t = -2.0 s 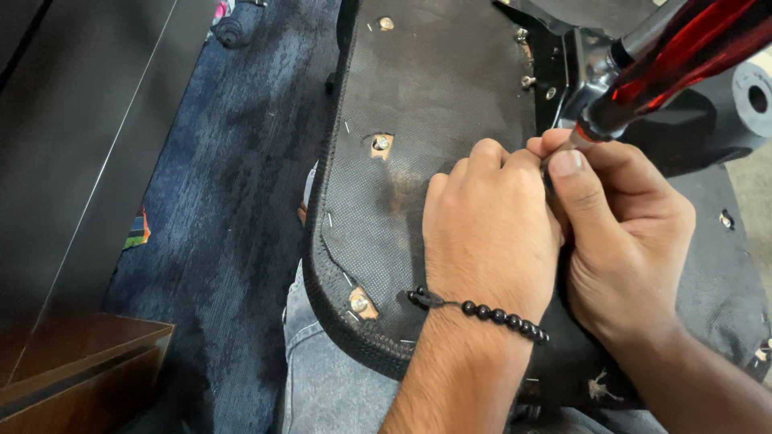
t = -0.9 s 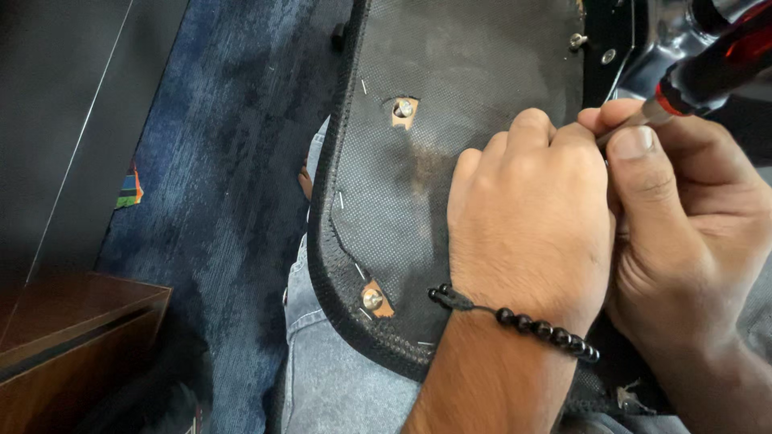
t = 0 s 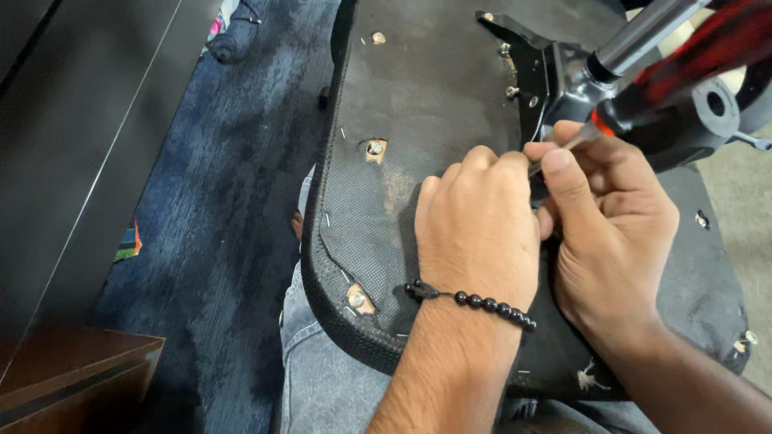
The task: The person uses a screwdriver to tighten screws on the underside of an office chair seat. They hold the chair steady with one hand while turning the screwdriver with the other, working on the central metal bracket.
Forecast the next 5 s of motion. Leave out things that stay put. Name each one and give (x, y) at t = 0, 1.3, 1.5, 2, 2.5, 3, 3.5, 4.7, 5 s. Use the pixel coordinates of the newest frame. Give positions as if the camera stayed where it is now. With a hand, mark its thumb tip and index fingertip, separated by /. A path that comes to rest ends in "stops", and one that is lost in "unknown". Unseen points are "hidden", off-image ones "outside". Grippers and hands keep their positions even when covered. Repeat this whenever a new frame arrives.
red and black screwdriver: (645, 96) (629, 104) (635, 103) (639, 103) (629, 105) (641, 109) (656, 136) (634, 99) (645, 112)
left hand: (541, 205)/(522, 182) (525, 163)/(501, 130) (531, 177)/(509, 138) (535, 173)/(510, 142) (539, 168)/(534, 157) (542, 179)/(539, 168) (536, 188)/(526, 197) (534, 177)/(523, 185) (538, 187)/(526, 188)
right hand: (558, 161)/(560, 139) (543, 171)/(547, 162) (551, 172)/(553, 145) (551, 165)/(540, 162) (552, 171)/(544, 141) (560, 164)/(542, 148) (557, 163)/(566, 166) (564, 164)/(545, 147) (558, 163)/(569, 157)

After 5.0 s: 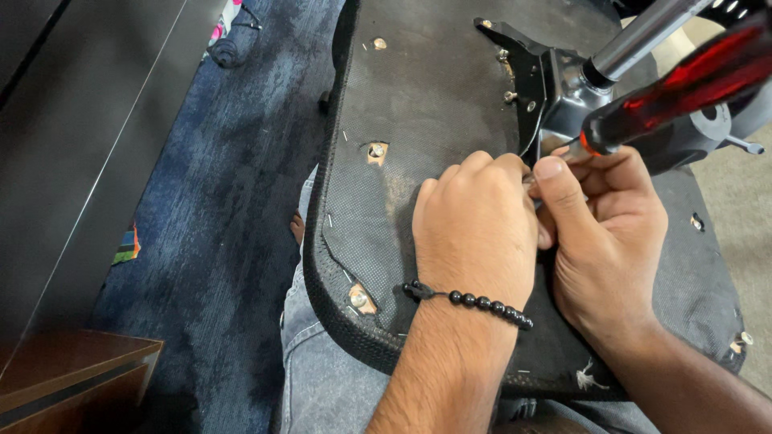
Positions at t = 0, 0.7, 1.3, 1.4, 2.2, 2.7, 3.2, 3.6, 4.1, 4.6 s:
red and black screwdriver: (635, 115) (628, 102) (641, 116) (639, 103) (638, 115) (623, 142) (620, 122) (603, 109) (585, 111) (605, 122)
left hand: (533, 188)/(522, 189) (526, 189)/(516, 192) (527, 185)/(515, 189) (528, 186)/(521, 184) (520, 184)/(512, 190) (519, 171)/(510, 185) (523, 171)/(510, 178) (530, 175)/(518, 181) (529, 170)/(517, 175) (529, 172)/(517, 172)
right hand: (552, 164)/(563, 158) (560, 163)/(543, 144) (553, 169)/(563, 170) (559, 168)/(549, 164) (560, 167)/(553, 168) (549, 169)/(543, 154) (558, 158)/(547, 160) (545, 178)/(529, 168) (547, 180)/(540, 162) (542, 173)/(528, 161)

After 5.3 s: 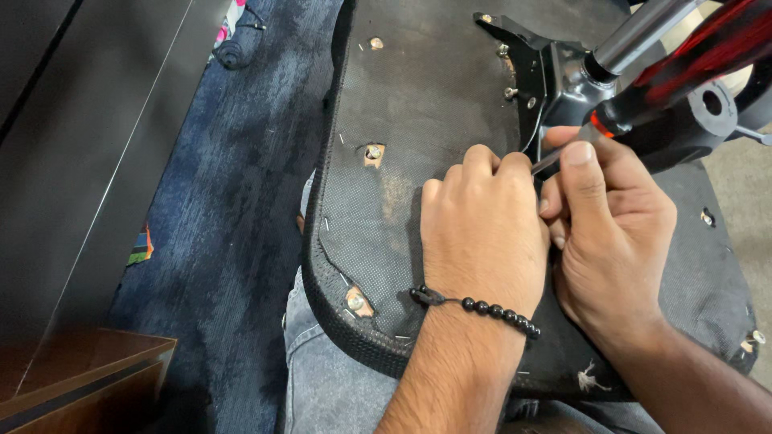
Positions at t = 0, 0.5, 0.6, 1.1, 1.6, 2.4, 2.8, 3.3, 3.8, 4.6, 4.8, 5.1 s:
red and black screwdriver: (643, 99) (642, 100) (643, 100) (631, 94) (642, 104) (642, 101) (645, 101) (646, 107) (664, 126) (631, 107) (635, 115) (626, 105)
left hand: (531, 195)/(522, 186) (535, 197)/(522, 188) (536, 196)/(521, 187) (542, 183)/(527, 175) (546, 173)/(527, 180) (542, 173)/(524, 177) (544, 172)/(523, 178) (544, 175)/(526, 179) (540, 171)/(526, 173) (534, 175)/(524, 155) (529, 184)/(529, 174) (534, 177)/(529, 160)
right hand: (580, 150)/(551, 141) (568, 159)/(554, 144) (567, 157)/(554, 143) (562, 157)/(548, 137) (567, 161)/(547, 145) (566, 159)/(544, 145) (564, 159)/(544, 144) (565, 165)/(545, 150) (570, 164)/(543, 149) (547, 160)/(556, 161) (540, 165)/(552, 147) (551, 172)/(551, 169)

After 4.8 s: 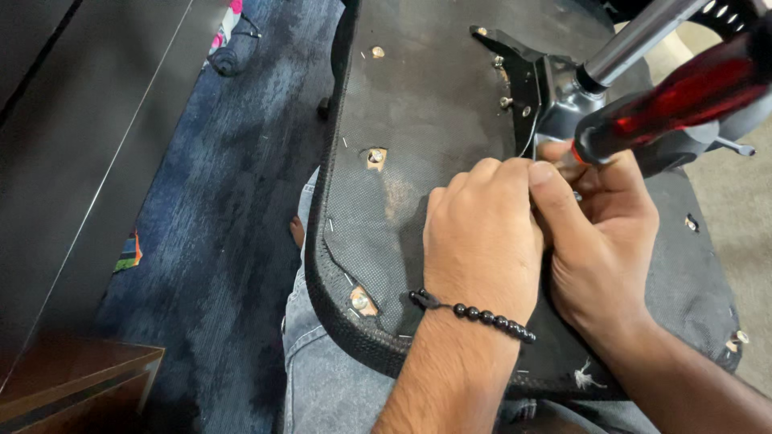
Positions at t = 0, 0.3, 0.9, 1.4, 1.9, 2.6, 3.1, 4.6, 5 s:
red and black screwdriver: (631, 124) (622, 115) (633, 114) (626, 124) (628, 136) (646, 137) (642, 123) (630, 141) (629, 139)
left hand: (529, 189)/(529, 180) (535, 183)/(530, 166) (543, 187)/(536, 164) (535, 184)/(532, 180) (537, 189)/(534, 178) (537, 194)/(528, 199) (531, 193)/(517, 198) (525, 175)/(516, 182) (531, 179)/(511, 180)
right hand: (541, 171)/(552, 153) (551, 178)/(550, 175) (561, 170)/(541, 150) (561, 169)/(556, 143) (556, 176)/(550, 148) (548, 176)/(551, 166) (544, 172)/(551, 170) (539, 178)/(544, 151) (547, 173)/(545, 157)

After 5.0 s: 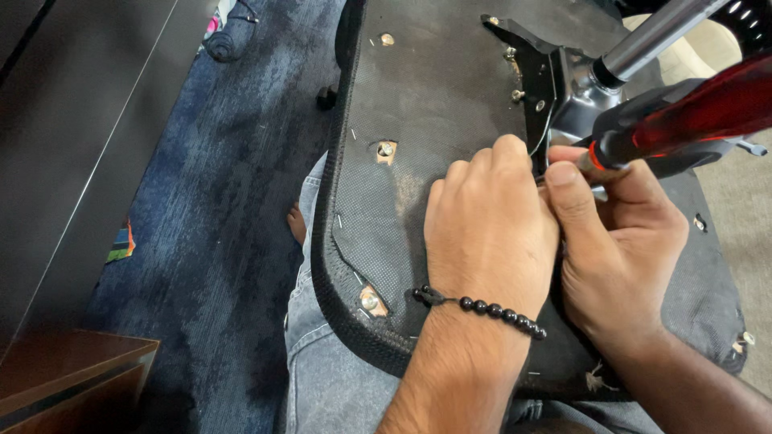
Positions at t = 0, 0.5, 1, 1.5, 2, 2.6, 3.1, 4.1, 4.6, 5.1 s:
red and black screwdriver: (649, 135) (670, 127) (684, 139) (667, 99) (703, 130) (681, 125) (645, 113) (627, 92) (651, 125) (644, 123)
left hand: (544, 175)/(523, 176) (556, 181)/(540, 189) (556, 186)/(535, 191) (560, 186)/(543, 186) (555, 187)/(542, 188) (543, 187)/(536, 180) (550, 169)/(533, 177) stops
right hand: (561, 170)/(558, 154) (570, 170)/(584, 162) (569, 179)/(575, 177) (575, 166)/(554, 139) (582, 172)/(578, 171) (572, 175)/(577, 176) (565, 159)/(544, 141) (563, 169)/(583, 151) (573, 166)/(575, 159) (572, 169)/(567, 154)

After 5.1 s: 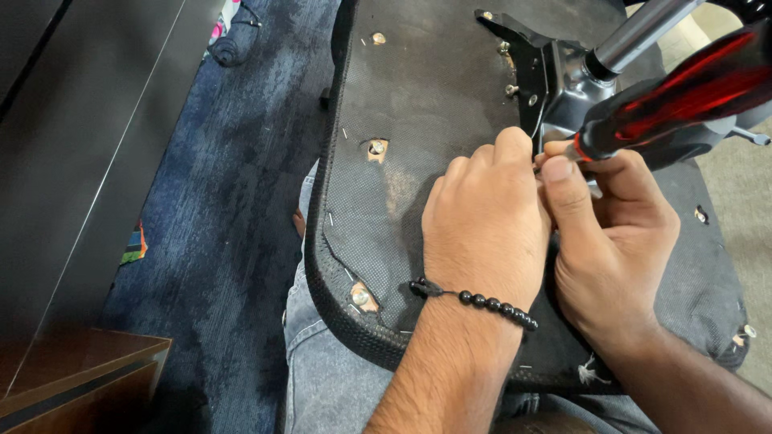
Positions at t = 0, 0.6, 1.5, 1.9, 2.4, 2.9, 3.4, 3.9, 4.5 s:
red and black screwdriver: (632, 122) (647, 121) (658, 115) (656, 109) (657, 132) (648, 107) (636, 99) (635, 107) (629, 121)
left hand: (543, 173)/(522, 172) (545, 177)/(521, 175) (558, 175)/(520, 170) (559, 172)/(531, 168) (556, 179)/(518, 171) (547, 180)/(526, 183) (543, 174)/(524, 187) (537, 174)/(528, 184) (533, 174)/(524, 181)
right hand: (561, 169)/(557, 154) (568, 160)/(577, 154) (577, 156)/(583, 147) (581, 159)/(563, 133) (570, 168)/(562, 145) (575, 177)/(555, 150) (570, 163)/(553, 145) (549, 160)/(553, 150) (546, 178)/(558, 161)

